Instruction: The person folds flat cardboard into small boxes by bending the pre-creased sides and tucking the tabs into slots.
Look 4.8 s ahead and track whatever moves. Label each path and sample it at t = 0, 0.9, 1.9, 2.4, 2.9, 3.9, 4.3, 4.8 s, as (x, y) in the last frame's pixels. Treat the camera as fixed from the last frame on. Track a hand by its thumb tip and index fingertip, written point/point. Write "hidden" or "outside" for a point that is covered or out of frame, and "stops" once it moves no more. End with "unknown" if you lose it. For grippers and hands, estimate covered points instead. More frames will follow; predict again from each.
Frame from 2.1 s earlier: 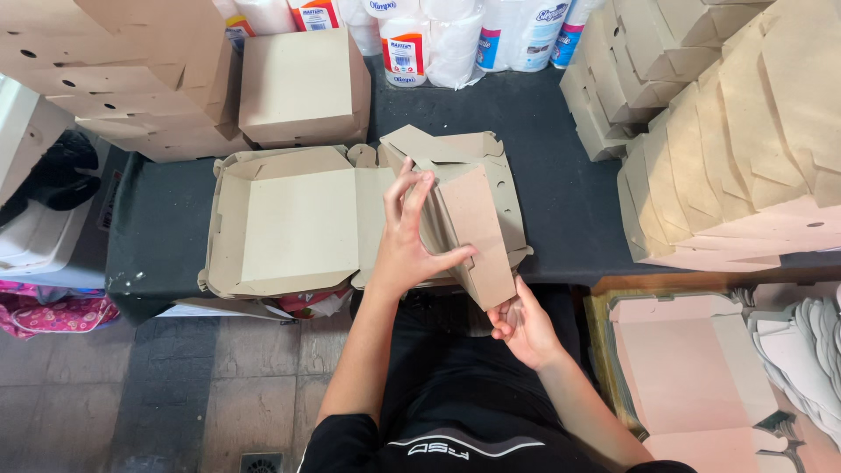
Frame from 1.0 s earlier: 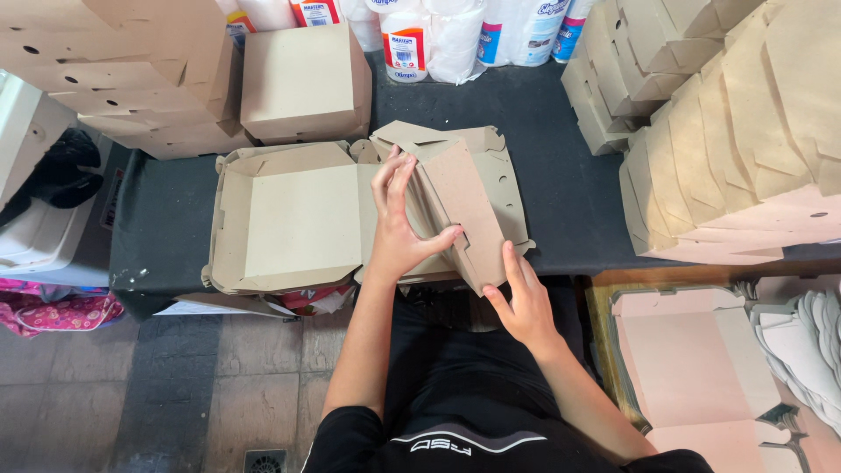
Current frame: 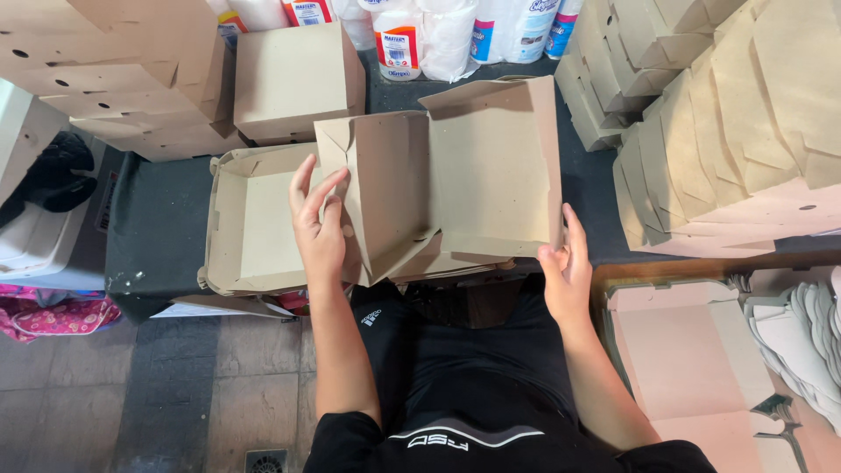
brown cardboard clamshell box: (436, 184) (413, 200) (440, 204) (440, 206) (435, 208) stops
left hand: (331, 202)/(338, 171) (510, 287)/(511, 281) (492, 228)/(496, 220) (492, 152)/(492, 134) (477, 156)/(476, 153) (481, 167)/(478, 161) (483, 167)/(480, 169) (481, 162)/(484, 163)
right hand: (540, 252)/(568, 212) (527, 268)/(539, 234) (546, 271)/(539, 242) (541, 290)/(537, 253) (537, 291)/(532, 255) (529, 299)/(529, 257) (534, 297)/(533, 255) (537, 292)/(536, 252)

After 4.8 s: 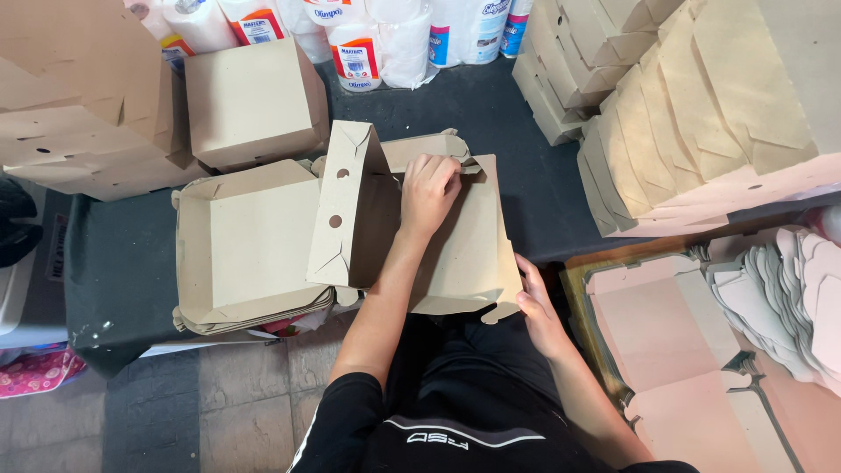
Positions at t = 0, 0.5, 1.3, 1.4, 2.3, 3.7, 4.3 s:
brown cardboard clamshell box: (410, 223) (408, 223) (413, 229) (414, 229) (423, 218) (401, 199) (391, 196)
left hand: (452, 172)/(456, 175) (445, 176)/(455, 170) (456, 177)/(466, 174) (457, 176)/(467, 173) (450, 178)/(446, 165) (374, 266)/(374, 260) (362, 256)/(368, 259)
right hand: (521, 293)/(514, 253) (521, 290)/(511, 250) (520, 298)/(514, 256) (522, 298)/(516, 257) (530, 277)/(522, 243) (407, 283)/(418, 252) (386, 277)/(410, 243)

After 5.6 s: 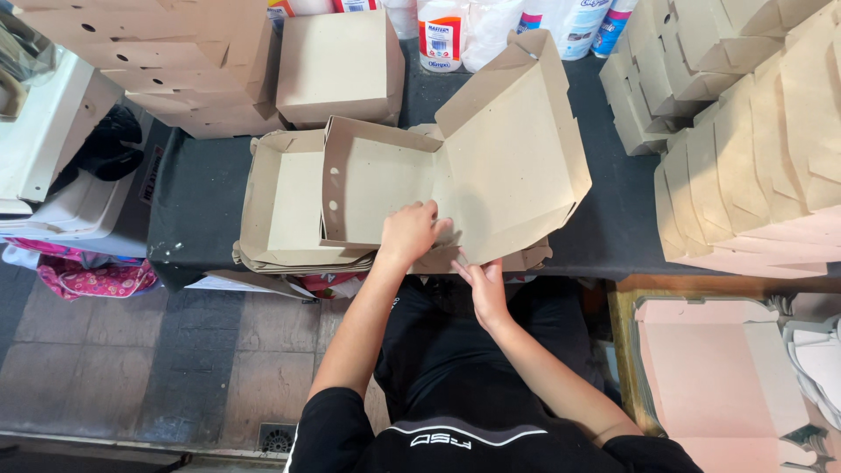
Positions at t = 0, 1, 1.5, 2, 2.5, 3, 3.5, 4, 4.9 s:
brown cardboard clamshell box: (453, 177) (463, 182) (457, 186) (471, 187) (492, 193) (482, 201) stops
left hand: (448, 222)/(431, 224) (432, 164)/(431, 163) (431, 162)/(434, 159) (433, 162)/(434, 158) (445, 193)/(439, 184) (368, 222)/(370, 220) (344, 257)/(345, 255) (355, 249)/(351, 243) (348, 194)/(336, 177)
right hand: (461, 264)/(488, 235) (501, 276)/(500, 256) (493, 273)/(497, 254) (498, 270)/(492, 258) (535, 255)/(527, 245) (487, 285)/(474, 295) (418, 310)/(408, 305) (407, 309)/(398, 305) (416, 288)/(411, 263)

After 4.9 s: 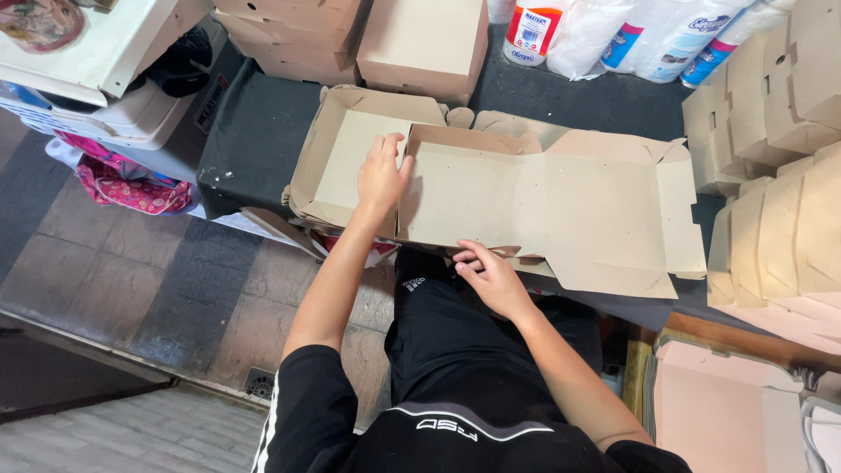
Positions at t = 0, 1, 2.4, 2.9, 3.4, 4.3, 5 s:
brown cardboard clamshell box: (541, 205) (537, 206) (453, 187) (460, 185) stops
left hand: (411, 160)/(403, 141) (409, 156)/(401, 124) (316, 166)/(307, 154) (425, 211)/(428, 182) (432, 212)/(436, 210) (492, 214)/(490, 204) (498, 202)/(491, 168)
right hand: (460, 268)/(459, 243) (454, 283)/(452, 256) (453, 280)/(452, 255) (490, 272)/(486, 255) (498, 254)/(492, 240) (519, 256)/(527, 236) (532, 264)/(536, 245)

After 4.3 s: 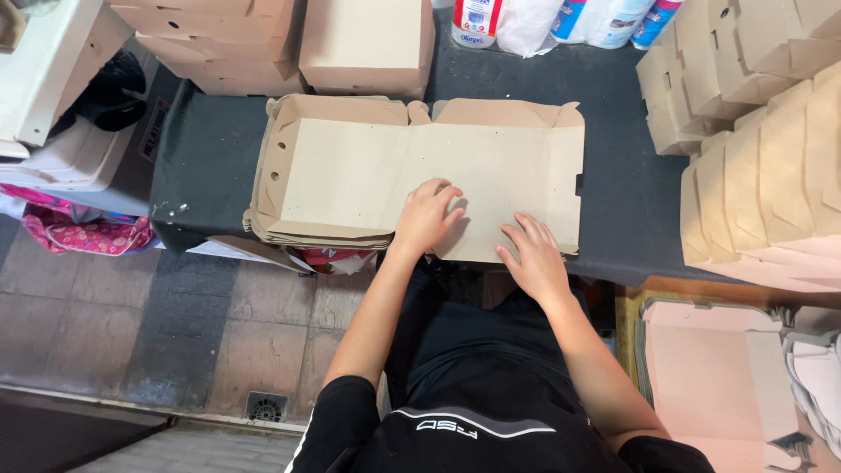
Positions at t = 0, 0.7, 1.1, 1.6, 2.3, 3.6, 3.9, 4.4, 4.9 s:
brown cardboard clamshell box: (423, 177) (432, 179) (425, 178) (424, 176) (383, 179) stops
left hand: (462, 210)/(459, 200) (467, 195)/(455, 162) (457, 193)/(444, 161) (458, 190)/(443, 164) (452, 203)/(439, 177) (373, 194)/(362, 179) (387, 213)/(361, 183) stops
right hand: (495, 249)/(500, 227) (509, 255)/(511, 234) (500, 254)/(499, 232) (502, 253)/(500, 229) (457, 231)/(458, 215) (309, 102)/(295, 79) (239, 3)/outside outside outside

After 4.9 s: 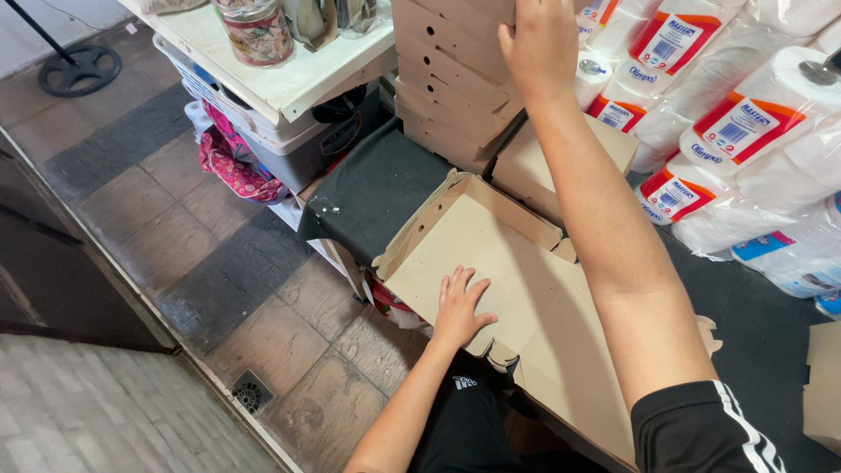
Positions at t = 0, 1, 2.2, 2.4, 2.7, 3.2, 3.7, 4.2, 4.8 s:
brown cardboard clamshell box: (470, 11) (576, 180) (626, 351) (629, 353) (636, 351) (625, 355) (645, 354) (611, 353) (592, 351)
left hand: (494, 320)/(487, 283) (496, 319)/(486, 282) (606, 385)/(613, 331) (611, 380)/(625, 341) (622, 395)/(633, 345) (613, 384)/(608, 341) (571, 382)/(553, 340) (463, 348)/(473, 327) outside
right hand: (509, 24)/(524, 0) (620, 289)/(705, 260) (641, 424)/(685, 389) (650, 435)/(685, 396) (650, 445)/(683, 408) (656, 453)/(677, 410) (726, 449)/(763, 427) outside outside

